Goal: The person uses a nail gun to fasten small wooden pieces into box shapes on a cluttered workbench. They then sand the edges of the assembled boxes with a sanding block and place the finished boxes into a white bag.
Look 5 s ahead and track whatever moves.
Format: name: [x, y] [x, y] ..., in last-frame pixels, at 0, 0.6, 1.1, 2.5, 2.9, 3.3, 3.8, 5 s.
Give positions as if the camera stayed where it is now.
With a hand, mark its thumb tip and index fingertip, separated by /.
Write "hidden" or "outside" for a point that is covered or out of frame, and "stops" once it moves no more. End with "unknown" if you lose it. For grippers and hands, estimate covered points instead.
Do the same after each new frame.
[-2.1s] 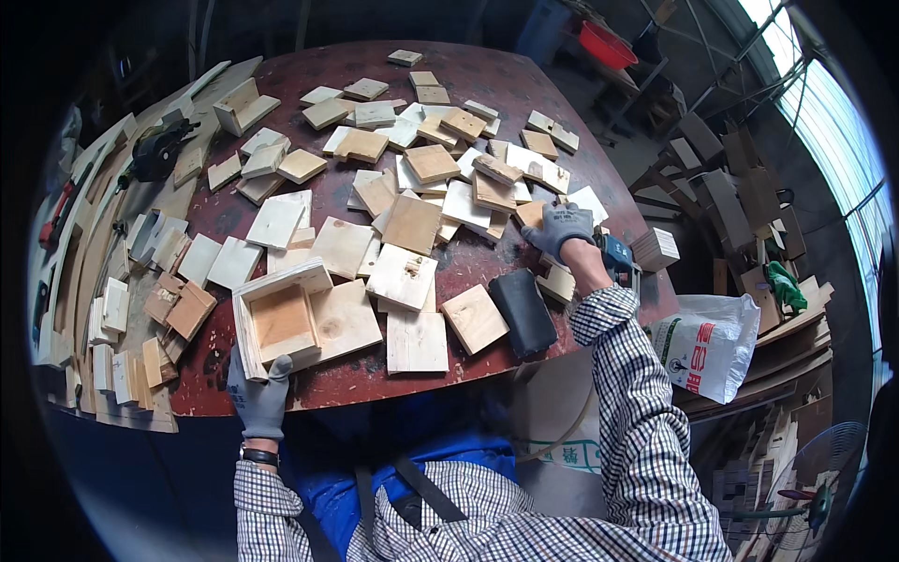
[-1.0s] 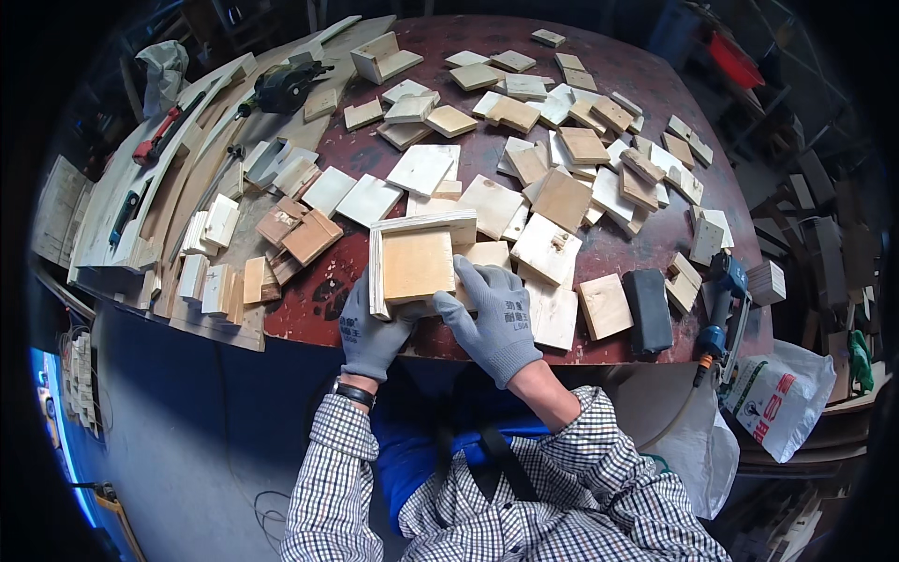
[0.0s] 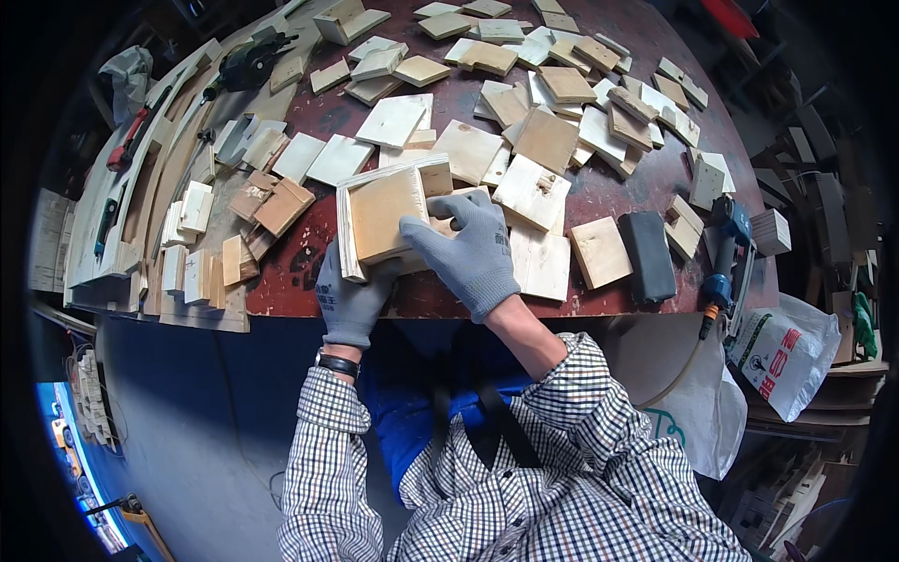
smooth tan wooden square: [386, 214] [401, 235] [397, 220] [456, 186] [608, 151] [600, 157] stops
grainy orange-brown plywood square: [566, 84] [566, 84] [566, 84] [566, 84] [566, 84] [560, 83] [554, 80] [397, 224]
left hand: [405, 262]/[362, 231] [409, 262]/[361, 221] [411, 260]/[364, 223] [381, 264]/[348, 241] [395, 270]/[357, 235] [404, 270]/[348, 225] [408, 270]/[358, 224] [415, 269]/[360, 218]
right hand: [406, 227]/[430, 213] [460, 250]/[437, 229] [463, 216]/[446, 166] [495, 206]/[482, 181] [626, 157]/[624, 150] [545, 101]/[573, 81] [591, 73]/[574, 81] [462, 243]/[411, 200]

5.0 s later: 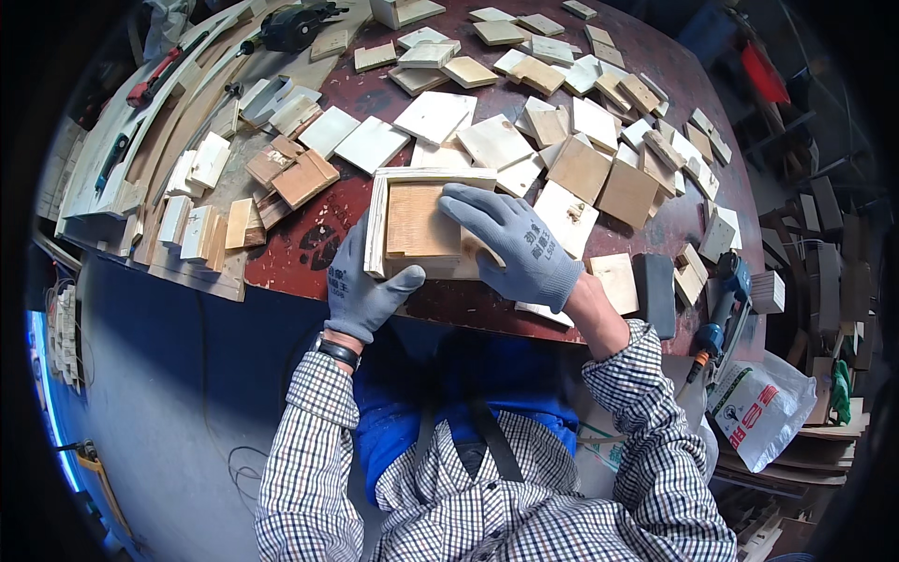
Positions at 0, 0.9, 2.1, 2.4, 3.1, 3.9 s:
partly assembled wooden box: [424, 222] [402, 216] [418, 220] stops
grainy orange-brown plywood square: [424, 221] [398, 219] [415, 219] stops
left hand: [430, 269]/[380, 206] [403, 263]/[367, 228] [427, 266]/[383, 215] stops
right hand: [481, 252]/[443, 199] [535, 238]/[533, 194] [458, 272]/[444, 202] [447, 269]/[444, 199] [453, 257]/[447, 213] [443, 270]/[445, 195]

